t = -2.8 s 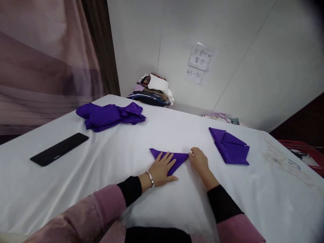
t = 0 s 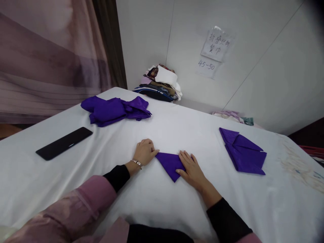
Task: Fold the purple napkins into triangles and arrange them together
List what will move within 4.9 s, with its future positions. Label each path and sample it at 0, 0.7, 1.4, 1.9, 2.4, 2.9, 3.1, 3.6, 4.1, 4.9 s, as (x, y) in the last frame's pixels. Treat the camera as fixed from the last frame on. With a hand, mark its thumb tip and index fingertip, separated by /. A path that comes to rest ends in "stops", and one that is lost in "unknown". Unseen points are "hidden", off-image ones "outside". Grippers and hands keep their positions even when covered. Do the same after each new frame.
left hand: (158, 150)/(154, 153) (152, 142)/(152, 144) (169, 166)/(168, 151) (176, 168)/(177, 152) (178, 170)/(178, 153) (181, 171)/(179, 152) stops
right hand: (177, 170)/(178, 153) (177, 170)/(177, 153) (175, 170)/(177, 153) (176, 167)/(178, 150) (177, 166)/(179, 150) (181, 164)/(182, 149) (187, 162)/(189, 149) (178, 164)/(181, 148) (179, 159)/(180, 146) (176, 155)/(177, 143)

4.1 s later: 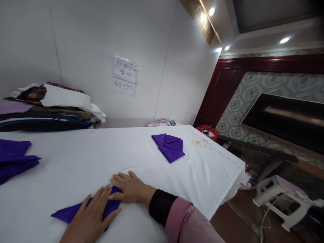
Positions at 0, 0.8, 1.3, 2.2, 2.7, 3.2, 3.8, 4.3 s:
left hand: (118, 213)/(113, 191) (118, 214)/(112, 192) (120, 211)/(113, 190) (119, 211)/(113, 190) (119, 209)/(113, 190) (76, 223)/(77, 205) (118, 194)/(110, 178) (87, 209)/(77, 198)
right hand: (108, 199)/(109, 181) (103, 197)/(104, 179) (115, 176)/(120, 161) (108, 176)/(114, 162) (96, 190)/(101, 177) (97, 191)/(101, 176) (103, 193)/(103, 179) (101, 191)/(105, 177)

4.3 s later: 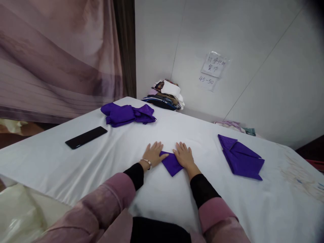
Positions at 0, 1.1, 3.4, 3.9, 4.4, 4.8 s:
left hand: (167, 154)/(164, 146) (159, 149)/(161, 147) unknown

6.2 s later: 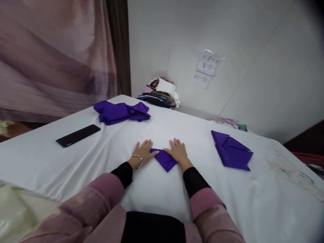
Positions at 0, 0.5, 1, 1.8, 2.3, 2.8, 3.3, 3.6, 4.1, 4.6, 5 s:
purple napkin: (166, 159) (167, 158) (167, 157) (166, 147) (168, 149) (168, 148) (166, 148) (167, 148) (167, 148) (168, 148) (170, 152)
left hand: (158, 151)/(153, 143) (173, 163)/(170, 148) (158, 164)/(170, 153) (161, 145)/(161, 147) (169, 151)/(171, 144) unknown
right hand: (166, 149)/(170, 141) (168, 147)/(170, 140) (181, 141)/(177, 137) (175, 151)/(175, 143) (177, 153)/(179, 147) (152, 147)/(156, 137) (167, 155)/(172, 144) (174, 160)/(179, 148) (193, 156)/(191, 154) (180, 147)/(181, 141) (177, 146)/(177, 137)

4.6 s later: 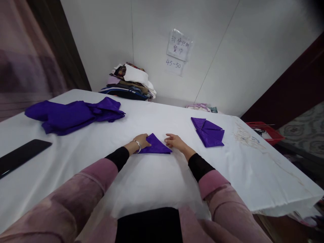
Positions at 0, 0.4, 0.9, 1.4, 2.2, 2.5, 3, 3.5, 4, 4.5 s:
purple napkin: (152, 145) (156, 149) (167, 149) (170, 150) (169, 161) (169, 158) (194, 152) (235, 138) (225, 136) (226, 137)
left hand: (151, 145)/(149, 139) (154, 146)/(156, 142) (157, 148)/(154, 146) (162, 144)/(160, 149) (162, 142)/(163, 144) (163, 139)/(164, 140) (182, 137)/(180, 139) (183, 149)/(182, 150) (181, 151)/(180, 152) (181, 150)/(179, 151)
right hand: (165, 141)/(165, 134) (162, 142)/(160, 132) (172, 145)/(172, 142) (175, 143)/(174, 140) (175, 156)/(172, 154) (176, 153)/(174, 150) (201, 149)/(202, 143) (242, 137)/(245, 136) (230, 135)/(234, 135) (230, 136)/(234, 135)

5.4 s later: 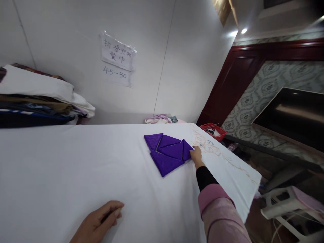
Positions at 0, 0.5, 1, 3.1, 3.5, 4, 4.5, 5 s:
purple napkin: (188, 150) (188, 149) (188, 150) (186, 160) stops
right hand: (190, 151)/(190, 147) (184, 149)/(183, 145) (180, 151)/(180, 147) outside/(24, 235) outside/(37, 227) outside/(20, 232) outside/(42, 235) (85, 201)/(90, 196)

